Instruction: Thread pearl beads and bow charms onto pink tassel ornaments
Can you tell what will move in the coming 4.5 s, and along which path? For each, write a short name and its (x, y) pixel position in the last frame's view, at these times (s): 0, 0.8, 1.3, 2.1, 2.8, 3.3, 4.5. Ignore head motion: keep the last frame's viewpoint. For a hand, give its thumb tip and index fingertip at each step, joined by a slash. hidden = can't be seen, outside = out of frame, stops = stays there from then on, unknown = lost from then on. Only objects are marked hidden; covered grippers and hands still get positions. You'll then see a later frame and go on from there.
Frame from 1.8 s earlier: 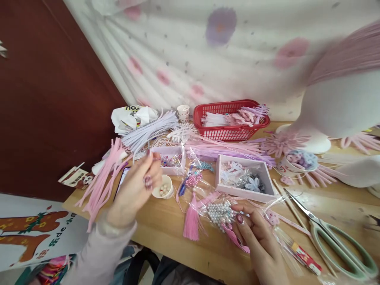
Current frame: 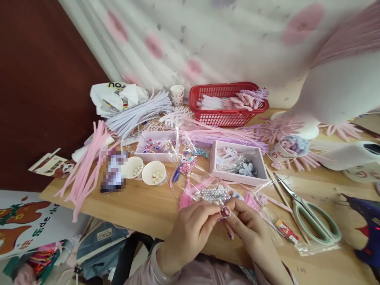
thin pale pink cord: (223, 210) (219, 211) (224, 216) (227, 217) (224, 218) (219, 213) (223, 216)
small pearl bead: hidden hidden (206, 206) (213, 209) (212, 209) (211, 209) hidden
left hand: (218, 214)/(225, 211) (213, 209)/(214, 216) (205, 192)/(204, 207) (214, 197)/(207, 210) (212, 198)/(205, 214) (211, 198)/(206, 212) (211, 204)/(208, 224)
right hand: (225, 207)/(225, 223) (223, 213)/(217, 212) (222, 216)/(218, 223) (218, 214)/(219, 224) (219, 217)/(219, 226) (218, 218)/(212, 213) (223, 221)/(217, 218)

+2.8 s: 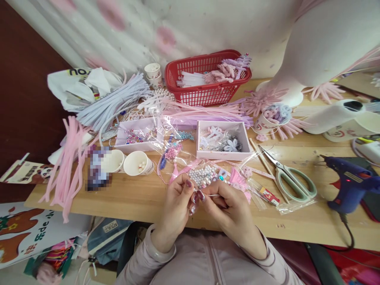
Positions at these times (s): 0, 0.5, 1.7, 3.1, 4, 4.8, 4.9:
small pearl bead: (195, 188) (194, 188) hidden (185, 180) (188, 179) (192, 180) (192, 181)
left hand: (192, 178)/(190, 194) (191, 178)/(191, 192) (195, 184)/(192, 202) (188, 176)/(188, 186) (190, 174)/(191, 179) stops
right hand: (202, 194)/(202, 203) (201, 196)/(196, 192) (206, 198)/(200, 195) (207, 195)/(201, 195) (204, 191)/(197, 194) (204, 189)/(197, 191) (203, 189)/(196, 190)

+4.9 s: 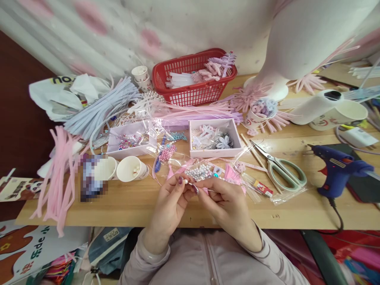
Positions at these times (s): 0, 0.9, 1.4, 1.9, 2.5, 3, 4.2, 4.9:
thin pale pink cord: (202, 189) (200, 191) (196, 190) (199, 192) (200, 194) (200, 197) (197, 196) (185, 177)
small pearl bead: (185, 181) (188, 186) (187, 187) (190, 189) (190, 193) (190, 197) hidden hidden
left hand: (186, 179)/(188, 179) (189, 183)/(190, 183) (188, 184)/(189, 184) (190, 187)/(191, 187) (190, 191)/(191, 192) (190, 198)/(192, 196) (189, 193)/(194, 196) (119, 169)/(135, 173)
right hand: (197, 188)/(191, 190) (198, 192)/(191, 193) (194, 194)/(188, 189) (198, 193)/(192, 196) (200, 196)/(194, 199) (197, 203)/(191, 199) (196, 195)/(192, 204) (219, 187)/(216, 188)

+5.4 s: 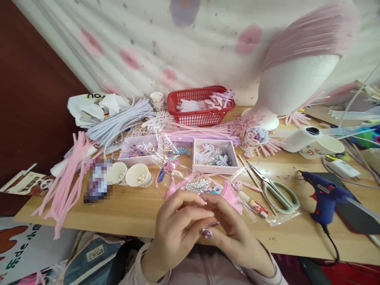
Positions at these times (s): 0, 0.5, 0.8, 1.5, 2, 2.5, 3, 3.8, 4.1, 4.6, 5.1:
thin pale pink cord: (208, 222) (207, 207) (198, 198) (242, 167) (250, 168) (198, 188) (203, 186) (211, 188) (213, 187) (216, 187) (216, 189)
clear plastic bag: (171, 152) (171, 152) (171, 152) (171, 152) (171, 152) (181, 176) (190, 184) (199, 188) stops
left hand: (205, 214)/(208, 216) (198, 205)/(199, 209) (178, 199)/(184, 200) (142, 148)/(140, 146) unknown
right hand: (202, 227)/(199, 201) (204, 208)/(201, 213) (201, 193)/(202, 203) (241, 173)/(251, 186) (254, 171)/(265, 184) (198, 188)/(200, 192) (202, 186)/(205, 189) (210, 188)/(211, 193) (212, 187)/(214, 192) stops

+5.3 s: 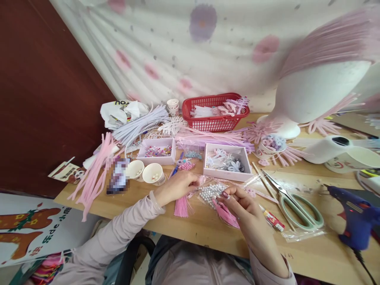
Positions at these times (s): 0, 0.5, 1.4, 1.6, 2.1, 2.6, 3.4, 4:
thin pale pink cord: (223, 193) (225, 193) (211, 197) (211, 197) (214, 199) (215, 202) (214, 205) (212, 203)
small pearl bead: hidden hidden (199, 188) (201, 188) (202, 191) (203, 194) (203, 198) (203, 200)
left hand: (196, 186)/(196, 192) (193, 179)/(196, 183) (199, 183)/(197, 181) (200, 184)/(197, 180) (202, 187)/(198, 182) (202, 190)/(197, 183) (202, 195)/(195, 186) (204, 196)/(195, 185)
right hand: (223, 194)/(223, 196) (225, 192)/(223, 197) (206, 197)/(201, 198) (206, 196)/(201, 197) (205, 199)/(205, 202) (206, 201)/(206, 205) (205, 205)/(199, 204) (206, 204)/(196, 202)

